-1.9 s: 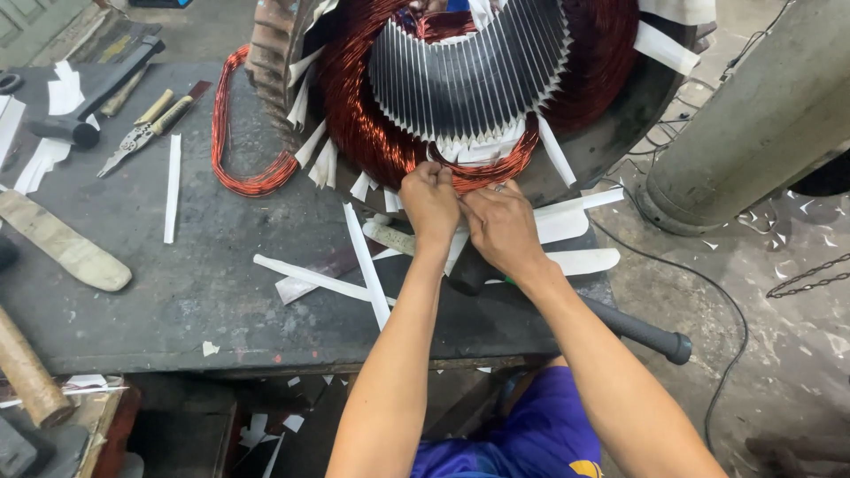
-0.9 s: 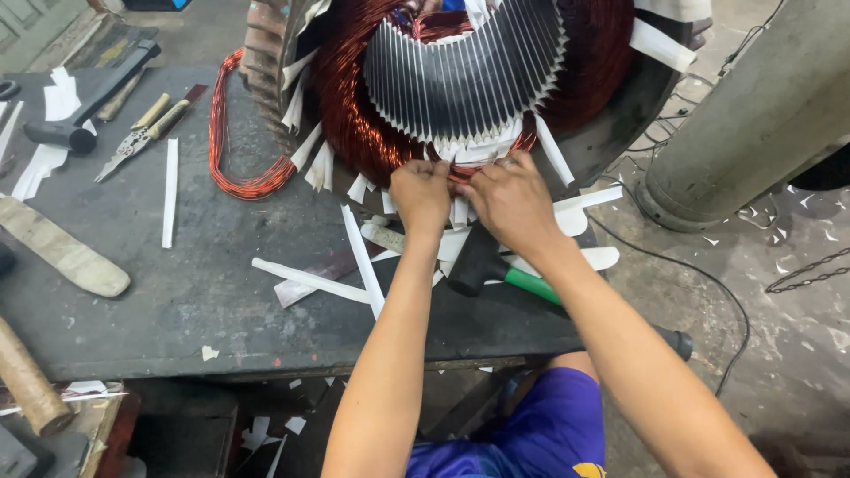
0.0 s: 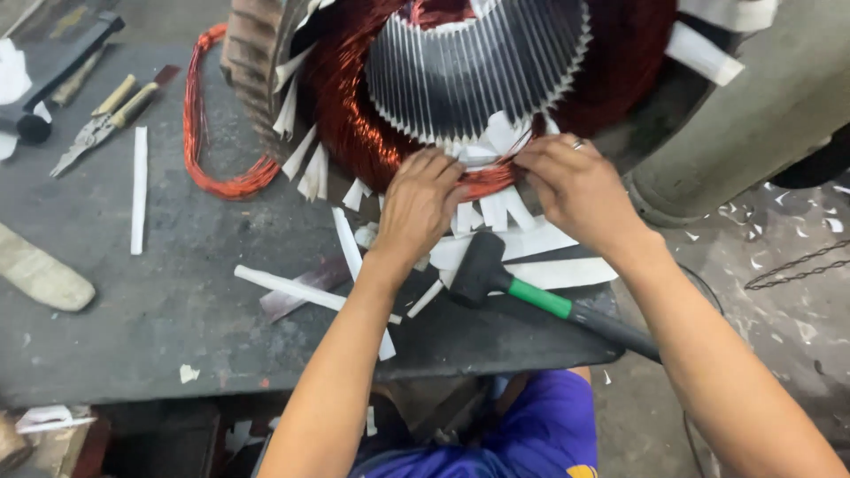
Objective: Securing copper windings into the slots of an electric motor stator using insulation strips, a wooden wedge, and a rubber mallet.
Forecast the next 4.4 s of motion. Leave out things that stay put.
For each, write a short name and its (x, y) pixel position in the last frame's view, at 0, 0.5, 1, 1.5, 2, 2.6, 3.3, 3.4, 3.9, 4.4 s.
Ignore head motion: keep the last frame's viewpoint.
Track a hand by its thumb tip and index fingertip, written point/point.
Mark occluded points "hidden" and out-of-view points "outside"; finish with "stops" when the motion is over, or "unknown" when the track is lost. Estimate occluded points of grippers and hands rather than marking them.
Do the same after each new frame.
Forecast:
copper winding bundle: (483, 179) (492, 179) (508, 170) (494, 178) (486, 177) (495, 183) (486, 178) (491, 175) (487, 169) (481, 180)
white insulation strip: (501, 131) (501, 131) (509, 131) (509, 137) (515, 107) (503, 155) (509, 111) (509, 111) (489, 121) (514, 134)
left hand: (469, 188)/(466, 167) (477, 192)/(486, 170) (507, 190)/(504, 157) (475, 181)/(469, 175) (488, 168)/(474, 179) (486, 178)/(461, 182) (488, 185)/(471, 171) (490, 187)/(471, 170) (492, 192)/(476, 173) (486, 198)/(469, 176)
right hand: (527, 171)/(515, 164) (517, 159)/(524, 146) (529, 163)/(529, 149) (531, 174)/(527, 164) (493, 169)/(513, 163) (557, 154)/(501, 147) (506, 207)/(493, 197) (509, 172)/(516, 159) (490, 174)/(504, 161) (489, 185)/(496, 181)

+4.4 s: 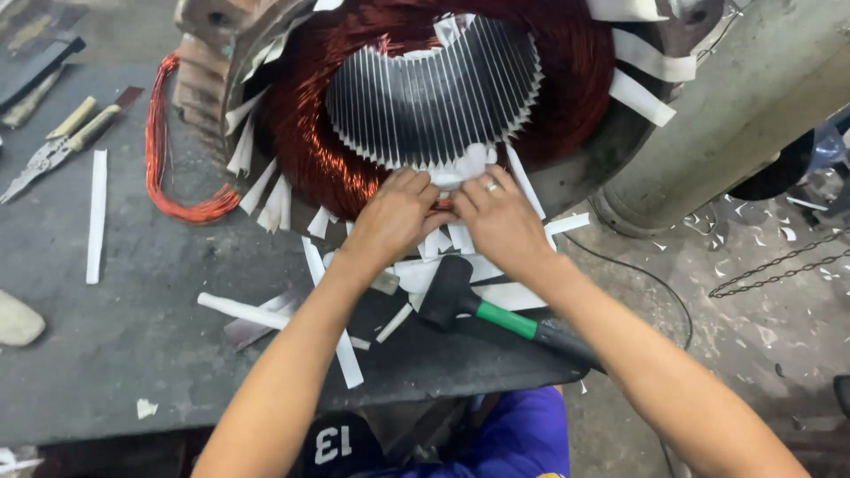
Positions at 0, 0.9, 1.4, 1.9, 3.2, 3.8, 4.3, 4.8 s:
white insulation strip: (474, 159) (455, 158) (464, 138) stops
left hand: (450, 220)/(433, 198) (455, 208)/(438, 199) (457, 216)/(430, 198) (455, 218)/(432, 204) (455, 223)/(438, 209) (451, 227)/(435, 207) (463, 214)/(433, 199) (457, 200)/(434, 196)
right hand: (452, 209)/(459, 204) (464, 196)/(479, 193) (459, 206)/(489, 196) (477, 215)/(461, 174) (463, 218)/(477, 202) (455, 210)/(473, 196) (457, 203)/(471, 188) (462, 198)/(478, 195)

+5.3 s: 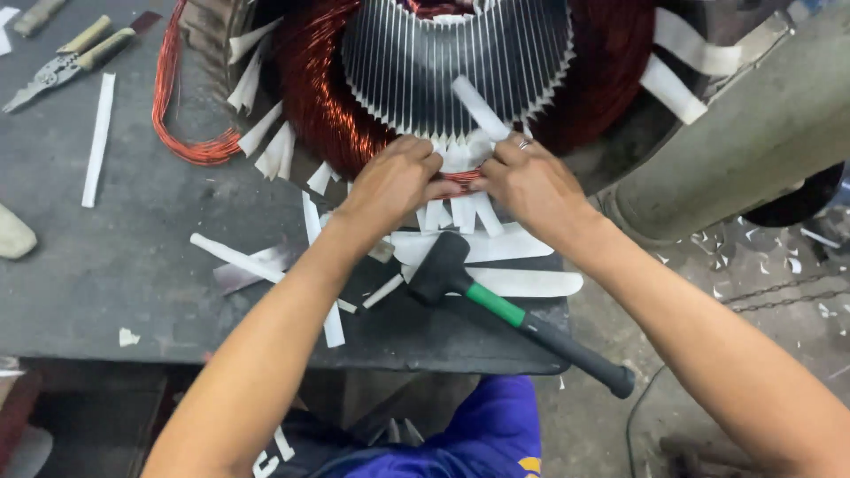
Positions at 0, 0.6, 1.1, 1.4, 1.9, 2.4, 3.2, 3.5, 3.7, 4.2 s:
left hand: (458, 189)/(435, 176) (436, 202)/(429, 180) (447, 197)/(438, 176) (471, 201)/(455, 179) (472, 191)/(452, 178) (465, 197)/(443, 181) (458, 201)/(432, 194) (464, 187)/(442, 177) (455, 181)/(434, 171) (441, 196)/(451, 168)
right hand: (473, 186)/(489, 180) (476, 197)/(489, 176) (479, 189)/(485, 174) (471, 188)/(485, 174) (479, 193)/(473, 171) (476, 189)/(486, 178) (473, 184)/(491, 176) (472, 175)/(486, 176) (472, 193)/(490, 173) (507, 197)/(494, 173)

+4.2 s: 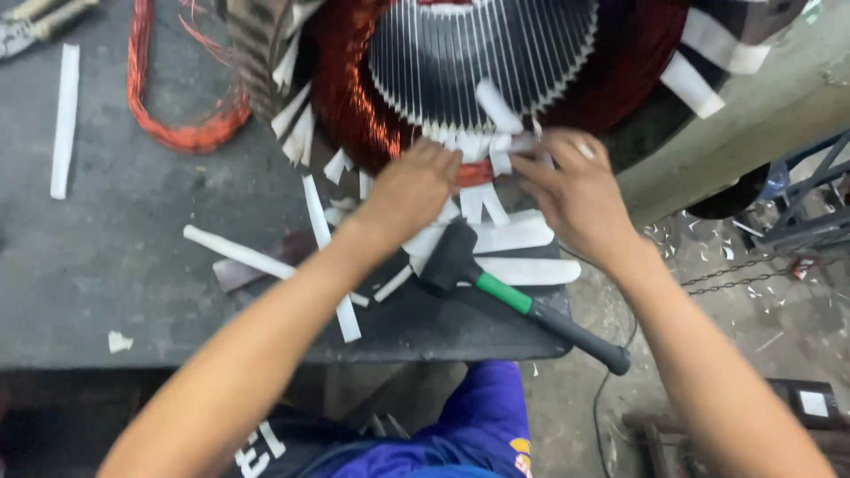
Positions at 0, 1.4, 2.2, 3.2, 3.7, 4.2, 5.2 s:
rubber mallet with green and black handle: (506, 293) (562, 200) (630, 227) (672, 252) (552, 241) (742, 356) (625, 241)
copper winding bundle: (474, 173) (474, 159) (477, 172) (446, 178) (431, 166) (467, 166) (453, 181)
left hand: (454, 182)/(462, 154) (467, 160)/(469, 169) (469, 184)/(472, 188) (479, 200)/(491, 161) (480, 205)/(494, 178) (478, 225)/(460, 156) (453, 227)/(420, 151)
right hand: (522, 182)/(510, 159) (587, 248)/(589, 193) (608, 265)/(607, 237) (628, 314)/(648, 269) (547, 298)/(580, 233) (723, 325)/(717, 311) (630, 289)/(680, 205)

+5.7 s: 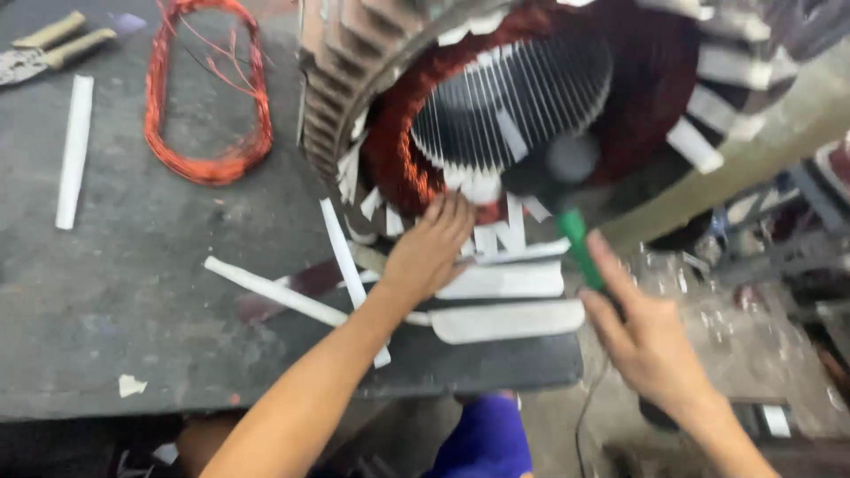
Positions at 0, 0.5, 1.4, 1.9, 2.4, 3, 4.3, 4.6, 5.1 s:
rubber mallet with green and black handle: (580, 248) (552, 264) (570, 341) (540, 349) (541, 348) (549, 346) stops
copper winding bundle: (486, 211) (477, 202) (485, 216) (483, 213) (479, 214) (480, 207) (462, 212) (466, 208) (497, 208)
white insulation strip: (511, 135) (511, 135) (511, 135) (547, 192) (526, 189) (518, 189) (518, 207) (524, 206) (518, 211)
left hand: (470, 264)/(464, 204) (474, 255)/(470, 201) (484, 253)/(467, 206) (533, 194)/(523, 200) (519, 220)/(530, 208) (555, 245)/(527, 226) (532, 241)/(517, 188) (518, 226)/(519, 194) (478, 197)/(484, 187)
right hand: (585, 305)/(594, 239) (557, 306)/(569, 255) (571, 381)/(581, 341) (550, 376)/(554, 345) (548, 373)/(552, 346) (605, 272)/(600, 251) (659, 151)/(721, 149) stops

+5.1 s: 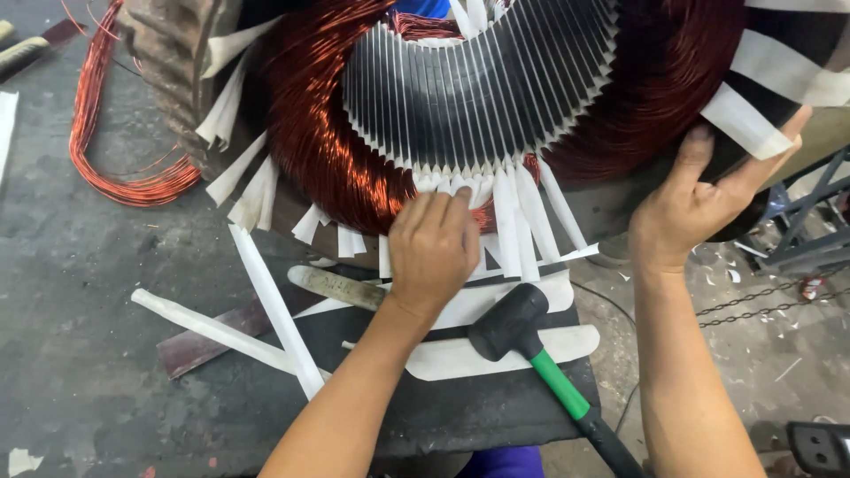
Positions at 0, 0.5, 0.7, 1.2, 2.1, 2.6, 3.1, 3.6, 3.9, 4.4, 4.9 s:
rubber mallet with green and black handle: (562, 386) (562, 386) (562, 386) (572, 388) (536, 384) (529, 382) (558, 418) (589, 382) (590, 305) (563, 316) (592, 310)
long flat wooden wedge: hidden hidden hidden outside outside outside outside (521, 467) (483, 383) (444, 394) (454, 386)
copper winding bundle: (483, 216) (487, 220) (471, 219) (474, 243) stops
left hand: (457, 203)/(465, 191) (459, 224)/(470, 228) (522, 251)/(526, 226) (489, 249)/(516, 228) (101, 409)/(110, 389) outside outside (448, 339)/(481, 322) (430, 296)/(466, 287) (411, 305)/(444, 297) (417, 315)/(435, 317)
right hand: (709, 129)/(807, 114) (697, 136)/(786, 114) (651, 246)/(724, 203) (577, 417)/(573, 420) (529, 403)/(514, 400) (521, 405)/(510, 409) (556, 454)/(536, 412) (580, 408)/(558, 415) (599, 326)/(573, 334) (572, 322)/(570, 350) (592, 333)/(593, 358)

